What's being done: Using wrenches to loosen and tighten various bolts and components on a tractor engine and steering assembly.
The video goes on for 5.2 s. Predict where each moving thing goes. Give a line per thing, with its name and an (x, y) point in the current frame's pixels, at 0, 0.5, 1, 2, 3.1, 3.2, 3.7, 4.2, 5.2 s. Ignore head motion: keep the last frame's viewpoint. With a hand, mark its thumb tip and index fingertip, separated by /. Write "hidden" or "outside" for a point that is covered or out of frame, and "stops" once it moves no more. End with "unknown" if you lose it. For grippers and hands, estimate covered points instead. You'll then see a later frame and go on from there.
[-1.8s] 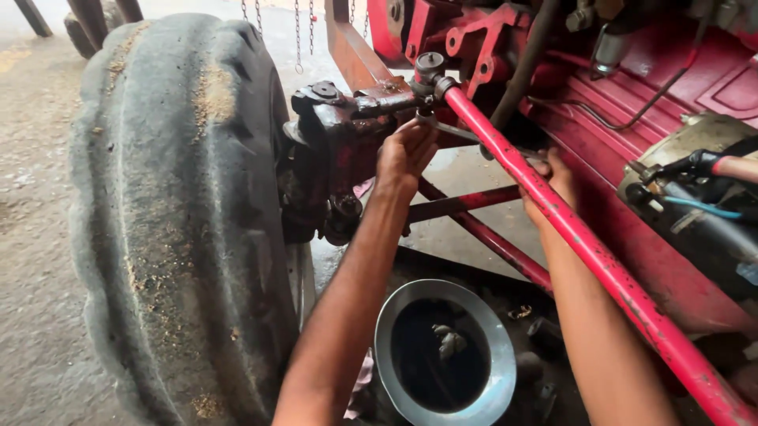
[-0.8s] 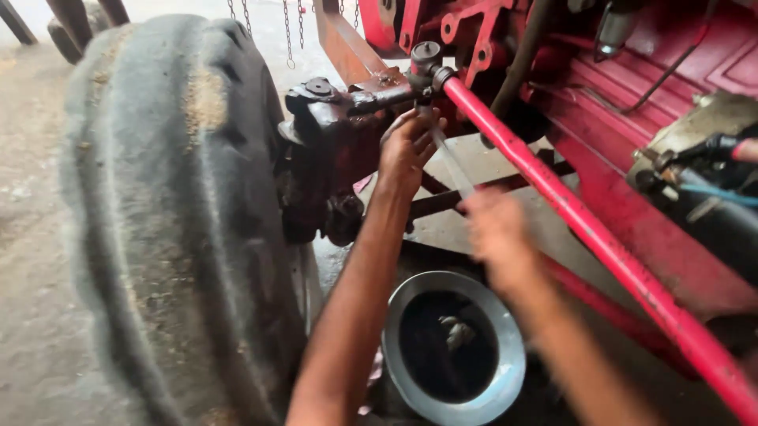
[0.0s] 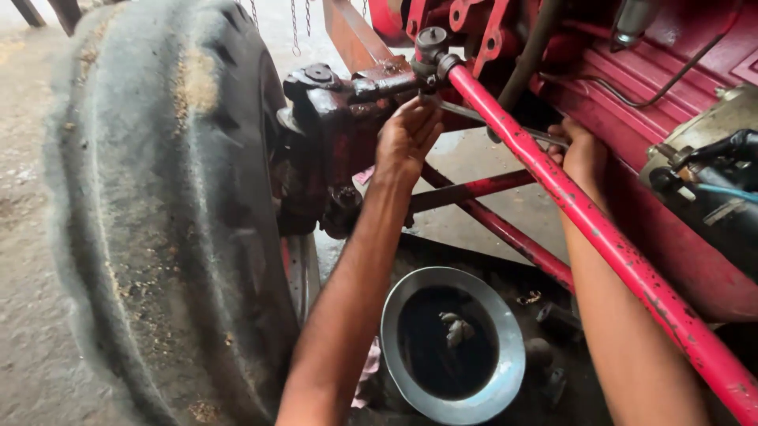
silver double-ended ring wrench: (495, 123) (428, 177) (485, 129) (426, 169) (486, 152) (486, 132) (452, 175) (483, 139) (493, 133)
right hand: (568, 120)/(555, 131) (434, 220)/(428, 248) (571, 151)/(559, 167) (451, 219)/(425, 244) (546, 189)/(536, 205) (567, 155)/(559, 166) (471, 211)/(461, 228) (556, 172)/(544, 189) (584, 150)/(559, 182)

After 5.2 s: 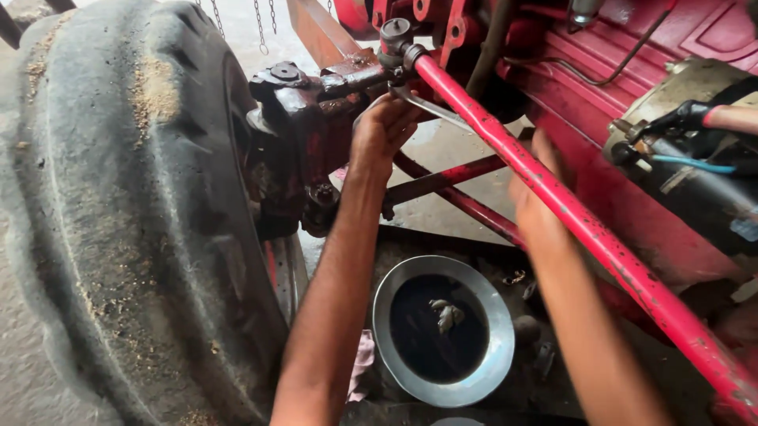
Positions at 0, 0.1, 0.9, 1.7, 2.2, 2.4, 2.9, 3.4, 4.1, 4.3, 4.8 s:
silver double-ended ring wrench: (459, 122) (433, 162) (390, 169) (374, 167) (448, 124) (384, 172) (451, 124) (423, 164) (398, 167) (452, 147) (390, 166)
right hand: (546, 134)/(525, 167) (458, 193)/(443, 195) (387, 220)/(375, 212) (373, 210)/(366, 235) (524, 147)/(516, 162) (373, 214)/(364, 232) (529, 142)/(516, 163) (451, 211)/(444, 229) (405, 208)/(398, 236) (510, 174)/(495, 192) (384, 206)/(372, 235)

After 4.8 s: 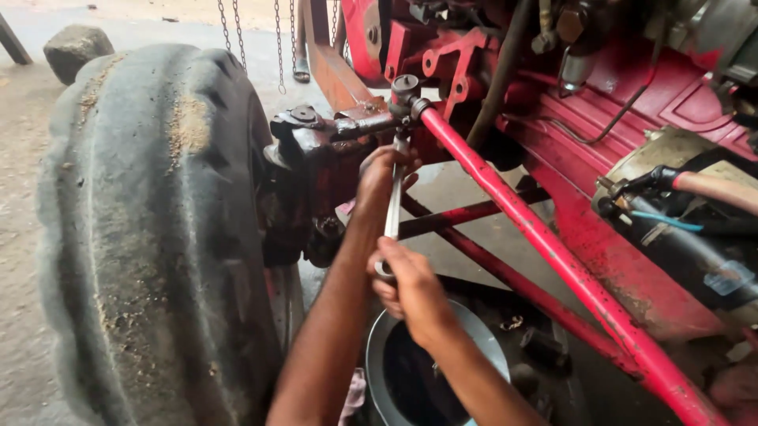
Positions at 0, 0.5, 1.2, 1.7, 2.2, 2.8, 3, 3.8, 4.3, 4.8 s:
silver double-ended ring wrench: (393, 204) (460, 172) (461, 170) (394, 210) (416, 235) (418, 236) (419, 238) (424, 239) (420, 207) (472, 120)
small steel hex nut: hidden hidden hidden hidden (387, 133) (384, 130) (385, 132) (395, 146) (418, 103) (466, 14)
left hand: (400, 153)/(405, 146) (396, 151)/(398, 138) (396, 152)/(403, 139) (388, 142)/(395, 138) (378, 128)/(389, 137) (377, 123)/(390, 136) (378, 127)/(388, 140) (385, 129)/(395, 128) (408, 127)/(421, 127) (446, 60)/(473, 67)
right hand: (386, 242)/(374, 269) (525, 198)/(518, 222) (532, 192)/(526, 216) (395, 248)/(390, 275) (423, 267)/(413, 296) (425, 270)/(416, 296) (425, 270)/(416, 297) (431, 270)/(420, 297) (418, 235)/(406, 262) (466, 185)/(430, 214)

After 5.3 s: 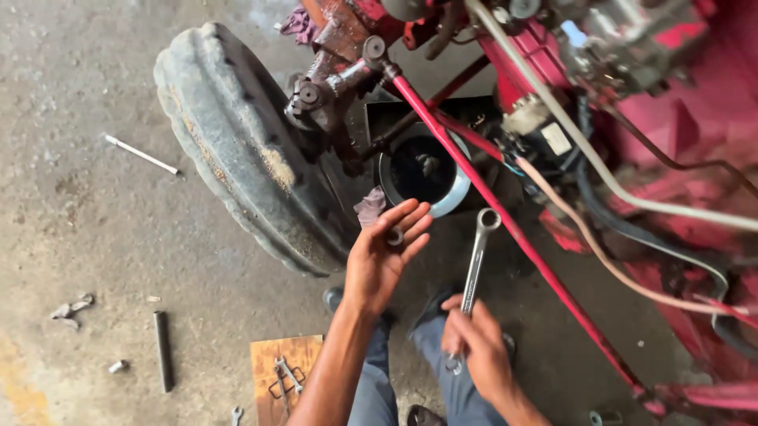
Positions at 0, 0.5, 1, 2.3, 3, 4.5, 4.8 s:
silver double-ended ring wrench: (470, 290) (509, 329) (662, 357) (691, 272) (681, 296) (644, 300) (636, 292)
left hand: (383, 220)/(413, 202) (475, 329)/(490, 311) (632, 337)/(652, 315) (641, 264)/(647, 263) (623, 259)/(639, 257) (599, 244)/(611, 252) (601, 243)/(602, 252)
right hand: (458, 314)/(448, 310) (483, 361)/(485, 337) (603, 382)/(596, 358) (660, 272)/(668, 279) (674, 295)/(657, 290) (640, 283)/(632, 277) (626, 274)/(618, 277)

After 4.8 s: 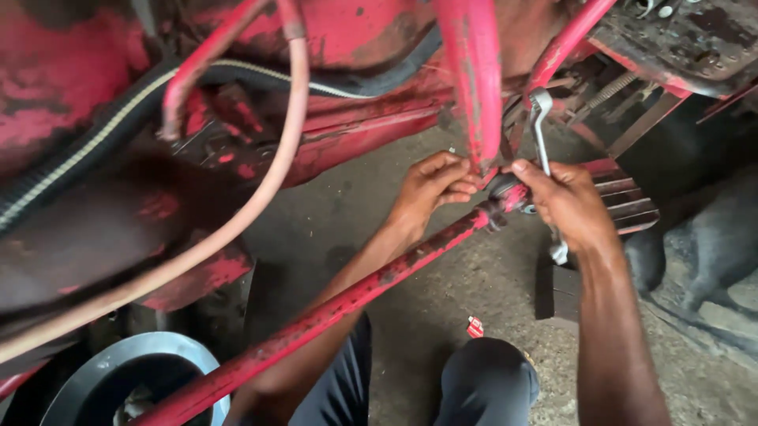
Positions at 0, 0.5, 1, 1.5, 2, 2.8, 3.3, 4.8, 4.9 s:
silver double-ended ring wrench: (546, 173) (531, 146) (525, 141) (520, 132) (527, 138) (531, 144) (534, 141) (526, 132) (525, 131)
left hand: (463, 164)/(469, 170) (479, 161)/(484, 161) (470, 158)/(477, 156) (466, 161)/(470, 157) (474, 161)/(491, 163) (480, 180)/(485, 177) (487, 176)/(491, 173) (480, 171)/(482, 168) (479, 172)/(481, 168)
right hand: (521, 166)/(511, 177) (525, 157)/(525, 162) (513, 152)/(515, 163) (516, 150)/(512, 156) (519, 152)/(514, 161) (522, 158)/(510, 159) (526, 159)/(510, 157) (514, 148)/(509, 155) (514, 147)/(509, 154)

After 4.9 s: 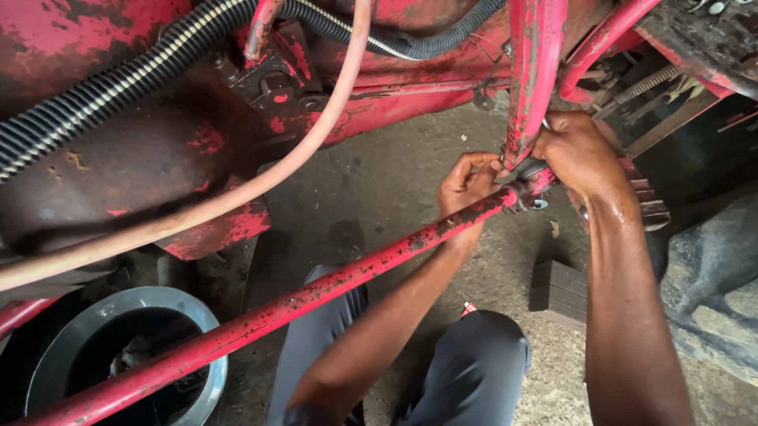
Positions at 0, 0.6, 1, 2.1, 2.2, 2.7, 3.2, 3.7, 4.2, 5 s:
silver double-ended ring wrench: (547, 127) (538, 126) (536, 128) (543, 130) (543, 130) (549, 133) (551, 135) (547, 133) (541, 141) outside
left hand: (496, 161)/(498, 158) (485, 173)/(488, 165) (479, 181)/(485, 164) (486, 162)/(497, 164) (488, 163)/(504, 165) (497, 162)/(532, 145) (492, 166)/(520, 156) (494, 162)/(495, 168) (478, 165)/(480, 162) (494, 167)/(504, 167)
right hand: (534, 141)/(527, 148) (523, 141)/(518, 148) (522, 139)/(516, 149) (529, 143)/(519, 149) (529, 144)/(520, 149) (536, 148)/(528, 152) (532, 147)/(517, 148) (535, 149)/(524, 154) (521, 155)/(510, 153) (748, 88)/(753, 101)

